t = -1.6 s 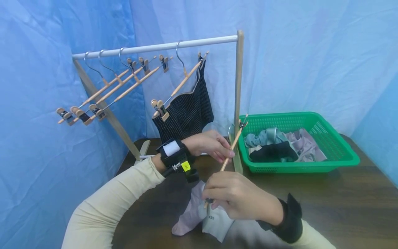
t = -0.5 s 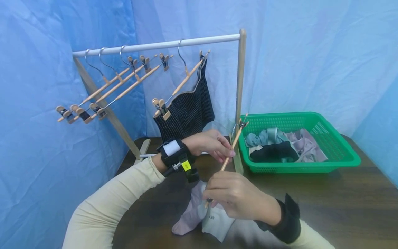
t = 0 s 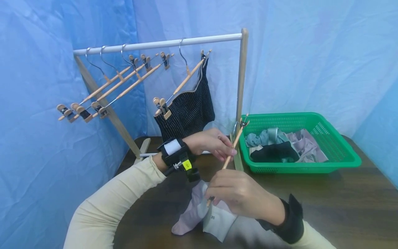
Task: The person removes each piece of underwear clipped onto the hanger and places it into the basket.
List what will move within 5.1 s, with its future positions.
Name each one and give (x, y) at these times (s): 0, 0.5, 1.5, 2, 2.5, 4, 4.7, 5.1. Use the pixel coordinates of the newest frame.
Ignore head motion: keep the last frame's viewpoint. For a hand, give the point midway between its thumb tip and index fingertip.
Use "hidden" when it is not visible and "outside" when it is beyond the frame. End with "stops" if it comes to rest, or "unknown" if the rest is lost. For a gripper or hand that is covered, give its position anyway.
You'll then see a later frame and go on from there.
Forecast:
wooden clip hanger: (232, 151) (235, 150) (220, 115) (176, 126) (146, 130) (139, 129) (133, 127) (134, 127)
pale pink underwear: (203, 213) (206, 213) (206, 213) (206, 213) (206, 213) (204, 214) (207, 191) (223, 147)
left hand: (232, 154) (235, 152) (220, 119) (177, 123) (152, 130) (145, 129) (138, 127) (139, 127)
right hand: (206, 196) (209, 193) (211, 182) (211, 174) (207, 191) (210, 209) (217, 186) (239, 145)

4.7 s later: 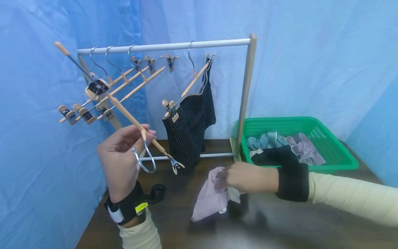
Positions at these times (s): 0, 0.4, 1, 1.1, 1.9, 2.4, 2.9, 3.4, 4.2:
wooden clip hanger: (142, 130) (143, 130) (144, 130) (144, 130) (146, 131) (144, 130) (144, 131) (149, 131) (139, 103)
pale pink underwear: (215, 195) (235, 150) (295, 111) (299, 113) (302, 133) (295, 140) (297, 143) stops
left hand: (148, 130) (149, 130) (150, 130) (149, 130) (150, 131) (149, 131) (149, 130) (154, 131) (142, 104)
right hand: (222, 189) (245, 148) (300, 109) (303, 108) (301, 125) (296, 135) (293, 136) (273, 106) (238, 97)

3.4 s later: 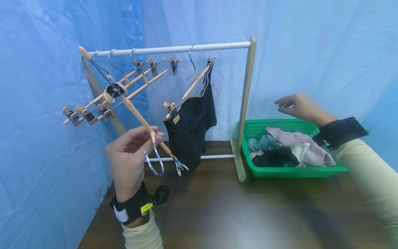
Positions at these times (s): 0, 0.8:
wooden clip hanger: (151, 131) (142, 105)
left hand: (156, 132) (144, 105)
right hand: (273, 108) (239, 99)

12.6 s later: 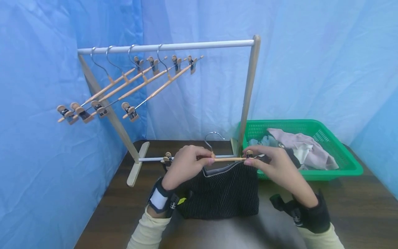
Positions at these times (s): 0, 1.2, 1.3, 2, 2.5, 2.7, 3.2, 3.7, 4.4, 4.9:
wooden clip hanger: (214, 159) (214, 158) (214, 158) (214, 158) (214, 157) (214, 157) (215, 156) (217, 155) (222, 167) (228, 166)
black pinstriped underwear: (220, 192) (221, 190) (221, 190) (220, 190) (220, 190) (219, 195) (217, 196) (214, 196) (216, 200) (217, 200)
left hand: (213, 160) (212, 157) (212, 157) (212, 158) (212, 157) (213, 157) (214, 156) (215, 157) (220, 171) (228, 170)
right hand: (242, 157) (243, 154) (244, 153) (244, 154) (244, 152) (244, 152) (246, 152) (247, 151) (250, 151) (258, 141)

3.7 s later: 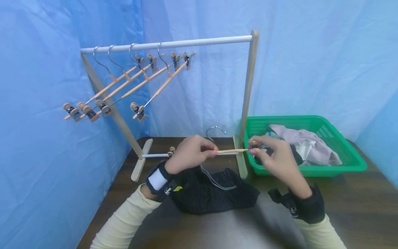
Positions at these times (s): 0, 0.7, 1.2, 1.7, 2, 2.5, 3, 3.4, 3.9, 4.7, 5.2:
wooden clip hanger: (216, 151) (221, 163) (227, 162) (224, 158) (224, 151) (226, 151) (226, 151) (227, 151) (229, 152) stops
black pinstriped underwear: (214, 192) (215, 195) (216, 195) (214, 196) (205, 201) (196, 205) (198, 203) stops
left hand: (215, 153) (219, 167) (227, 166) (225, 160) (224, 155) (226, 155) (226, 156) (227, 157) (228, 159) stops
right hand: (246, 147) (249, 147) (257, 137) (248, 163) (212, 190) (201, 206) (207, 209) stops

